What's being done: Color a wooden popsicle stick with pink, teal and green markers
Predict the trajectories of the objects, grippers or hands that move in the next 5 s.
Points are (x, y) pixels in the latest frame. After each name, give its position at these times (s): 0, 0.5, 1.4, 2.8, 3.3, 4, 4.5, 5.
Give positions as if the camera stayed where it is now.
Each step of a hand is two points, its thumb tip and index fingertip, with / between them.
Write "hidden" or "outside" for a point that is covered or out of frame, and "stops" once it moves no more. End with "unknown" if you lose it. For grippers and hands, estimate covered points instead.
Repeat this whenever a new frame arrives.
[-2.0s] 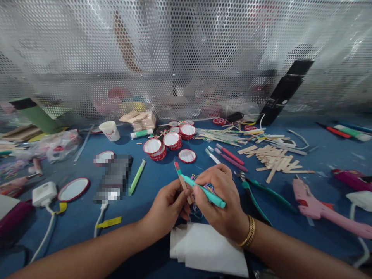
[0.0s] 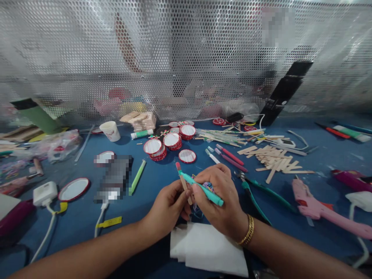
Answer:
teal marker: (202, 189) (204, 188) (205, 187) (202, 189) (201, 190) (219, 176) (216, 186) (207, 188)
left hand: (195, 187)/(192, 198) (195, 187)/(191, 199) (195, 186)/(192, 198) (194, 187)/(192, 199) (195, 187)/(192, 198) (199, 190)/(194, 196) (203, 194)/(194, 198) (200, 198)/(192, 199)
right hand: (198, 185)/(198, 187) (199, 184)/(200, 185) (200, 183)/(200, 185) (197, 185)/(198, 186) (197, 185)/(198, 186) (214, 171)/(209, 171) (212, 182)/(212, 186) (204, 184)/(205, 190)

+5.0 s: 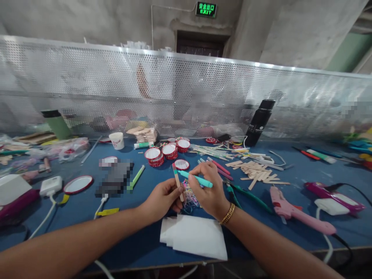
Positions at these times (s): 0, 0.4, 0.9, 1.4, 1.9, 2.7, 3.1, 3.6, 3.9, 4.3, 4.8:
right hand: (193, 175)/(193, 180) (191, 176)/(191, 181) (191, 175)/(192, 180) (191, 175)/(192, 180) (191, 174)/(190, 176) (188, 173)/(183, 173) (191, 174)/(182, 171) (193, 171)/(194, 176) (195, 171)/(196, 178) (194, 169)/(194, 178) (192, 171)/(193, 180)

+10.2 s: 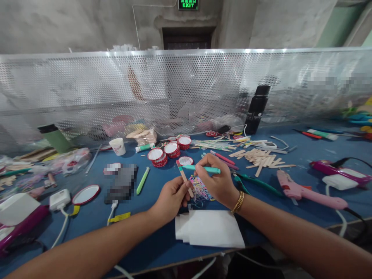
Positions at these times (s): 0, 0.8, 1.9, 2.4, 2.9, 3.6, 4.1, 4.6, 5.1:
teal marker: (201, 169) (200, 171) (201, 171) (201, 171) (202, 169) (204, 167) (208, 173) (202, 172) (201, 172)
right hand: (199, 165)/(201, 173) (198, 166)/(200, 174) (198, 167)/(201, 174) (198, 167)/(201, 174) (199, 165)/(201, 173) (200, 163)/(202, 169) (200, 168)/(190, 168) (198, 168)/(201, 176) (198, 167)/(200, 176)

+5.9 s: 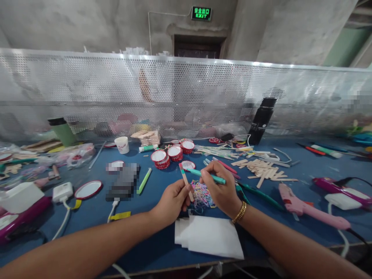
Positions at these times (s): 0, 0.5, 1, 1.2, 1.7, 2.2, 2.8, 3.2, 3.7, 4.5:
wooden popsicle stick with pink and teal bands: (186, 182) (183, 181) (180, 179) (179, 178) (179, 178) (180, 178) (185, 180) stops
left hand: (195, 182)/(190, 196) (192, 180)/(187, 193) (190, 179)/(186, 188) (189, 179)/(186, 186) (192, 180)/(187, 187) (192, 179)/(187, 187) (194, 183)/(192, 191) stops
right hand: (203, 171)/(204, 180) (200, 171)/(197, 171) (199, 175)/(196, 172) (198, 175)/(196, 171) (198, 175)/(192, 172) (199, 176)/(193, 174) (201, 176)/(201, 181) stops

